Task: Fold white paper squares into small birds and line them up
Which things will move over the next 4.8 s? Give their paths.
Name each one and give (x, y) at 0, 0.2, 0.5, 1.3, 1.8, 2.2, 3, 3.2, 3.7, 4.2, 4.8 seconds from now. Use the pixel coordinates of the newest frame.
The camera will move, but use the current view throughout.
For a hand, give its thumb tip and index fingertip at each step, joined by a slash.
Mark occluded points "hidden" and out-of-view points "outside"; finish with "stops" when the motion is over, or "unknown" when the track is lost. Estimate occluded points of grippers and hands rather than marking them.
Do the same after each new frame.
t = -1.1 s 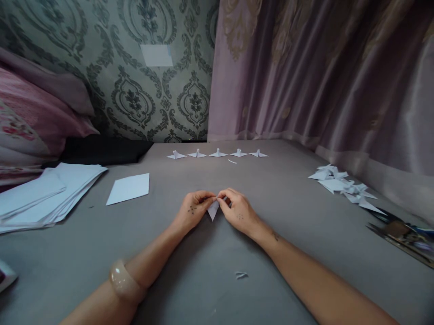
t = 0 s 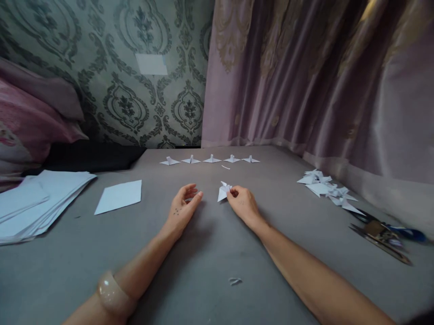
white folded paper bird: (224, 191) (240, 173) (245, 163) stops
white paper square: (120, 196) (120, 196) (120, 196) (120, 196) (120, 196) (120, 196) (120, 196) (120, 196) (120, 196) (131, 191) (122, 193)
thin white paper strip: (226, 167) (226, 167) (226, 167) (224, 166) (267, 217) outside hidden hidden hidden hidden hidden
left hand: (203, 191)/(197, 186) (201, 193)/(197, 188) (200, 195)/(198, 190) (202, 195)/(200, 192) (202, 198)/(202, 195) (204, 201)/(203, 199) (121, 196)/(119, 196) (107, 193)/(107, 193) (143, 191)/(128, 187) (140, 191)/(130, 192) (122, 181)/(116, 179)
right hand: (229, 193)/(228, 194) (244, 177)/(243, 178) (245, 167)/(249, 166) (231, 166)/(232, 165) (225, 187)/(225, 185) outside outside (263, 283)/(267, 295) (207, 255)/(206, 264) stops

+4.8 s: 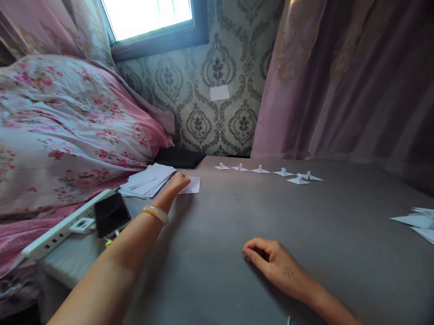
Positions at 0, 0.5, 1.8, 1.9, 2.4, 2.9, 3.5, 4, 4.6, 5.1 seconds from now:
white paper square: (191, 183) (247, 197) (258, 215) (258, 217) (259, 216) (257, 215) stops
left hand: (190, 176)/(187, 175) (234, 195)/(238, 188) (246, 227)/(253, 229) (247, 230)/(251, 235) (247, 222)/(242, 233) (247, 221)/(242, 230) (246, 219)/(241, 230) (246, 218)/(239, 229) (245, 219)/(239, 228) (244, 218)/(246, 219)
right hand: (245, 250)/(244, 261) (275, 213)/(263, 220) (279, 238)/(265, 233) (278, 239)/(266, 241) (273, 227)/(278, 243) (274, 226)/(282, 241) (272, 225)/(281, 239) (273, 222)/(280, 237) (272, 223)/(282, 237) (271, 223)/(270, 223)

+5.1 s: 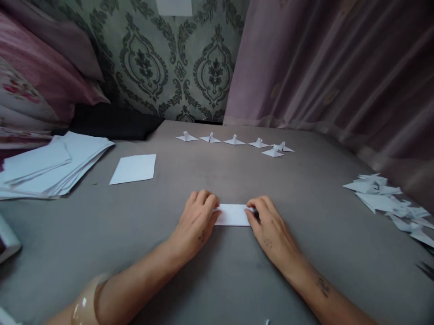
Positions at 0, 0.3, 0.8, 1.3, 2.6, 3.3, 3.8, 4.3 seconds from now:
white paper square: (233, 215) (234, 215) (232, 216) (232, 216) (237, 214) (243, 211) (232, 218) (231, 210)
left hand: (217, 210)/(219, 209) (218, 221)/(223, 226) (210, 243)/(212, 240) (212, 243)/(212, 241) (231, 226)/(227, 229) (234, 217)/(233, 217) (227, 231)/(229, 230) (227, 214)/(224, 221)
right hand: (248, 210)/(247, 210) (250, 221)/(240, 224) (228, 250)/(221, 223) (222, 254)/(220, 224) (248, 231)/(242, 229) (245, 221)/(244, 207) (249, 232)/(233, 229) (241, 213)/(238, 225)

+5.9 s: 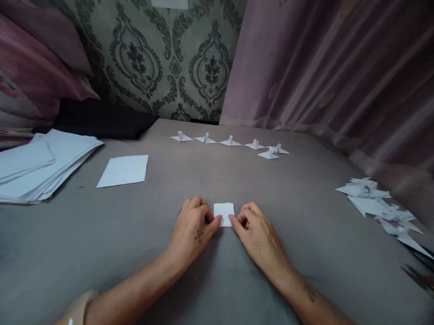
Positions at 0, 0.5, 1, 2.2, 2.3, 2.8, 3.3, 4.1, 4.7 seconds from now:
white paper square: (224, 214) (224, 213) (223, 217) (224, 217) (225, 216) (224, 217) (228, 217) (233, 237) (230, 237)
left hand: (218, 216)/(211, 224) (215, 232)/(223, 225) (202, 243)/(215, 235) (225, 246)/(230, 231) (225, 245)/(230, 231) (210, 222)/(219, 219) (228, 235)/(231, 227) (230, 225)/(230, 231) (228, 230)/(227, 210)
right hand: (232, 216)/(239, 227) (236, 227)/(221, 221) (241, 247)/(217, 228) (237, 224)/(228, 207) (237, 222)/(230, 205) (243, 225)/(238, 227) (250, 228)/(232, 214) (242, 236)/(236, 235) (247, 237)/(237, 237)

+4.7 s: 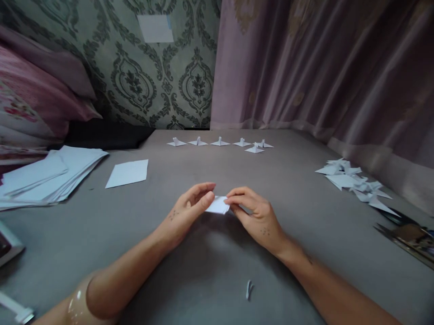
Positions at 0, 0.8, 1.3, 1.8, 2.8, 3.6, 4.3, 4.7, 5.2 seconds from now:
white paper square: (218, 205) (215, 218) (211, 222) (208, 215) (212, 203) (212, 202) (212, 203) (210, 210) (211, 212)
left hand: (215, 197)/(216, 188) (224, 207)/(221, 208) (222, 210)/(219, 212) (219, 203)/(214, 204) (221, 215)/(218, 221) (220, 216)/(215, 220) (221, 214)/(217, 219) (224, 212)/(217, 216) (226, 214)/(220, 219)
right hand: (232, 203)/(223, 205) (223, 209)/(226, 210) (220, 212)/(225, 215) (219, 226)/(221, 229) (225, 217)/(220, 221) (228, 217)/(223, 222) (227, 216)/(223, 222) (224, 220)/(223, 225) (228, 219)/(226, 227)

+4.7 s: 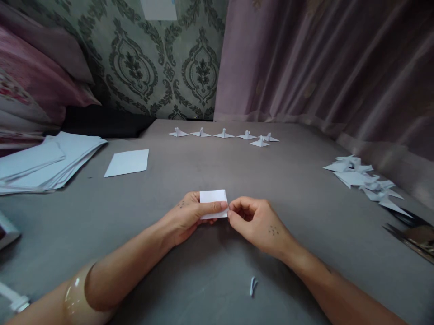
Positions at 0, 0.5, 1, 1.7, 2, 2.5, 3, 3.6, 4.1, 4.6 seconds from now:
white paper square: (214, 203) (215, 206) (216, 208) (216, 209) (217, 205) (217, 188) (213, 188) (216, 189) (220, 190) (216, 180)
thin white paper strip: hidden hidden hidden (242, 189) (251, 262) hidden hidden hidden hidden hidden
left hand: (230, 206)/(221, 210) (232, 208)/(225, 213) (231, 206)/(224, 215) (230, 206)/(224, 214) (227, 203)/(225, 198) (216, 194)/(217, 196) (212, 194)/(219, 183) (215, 196)/(223, 200) (218, 198)/(225, 202) (219, 188)/(219, 190)
right hand: (229, 214)/(228, 220) (233, 214)/(230, 222) (232, 215)/(231, 224) (246, 195)/(244, 198) (260, 254)/(251, 260) (238, 274)/(237, 261) outside (216, 206)/(225, 217) outside (225, 182)/(221, 184)

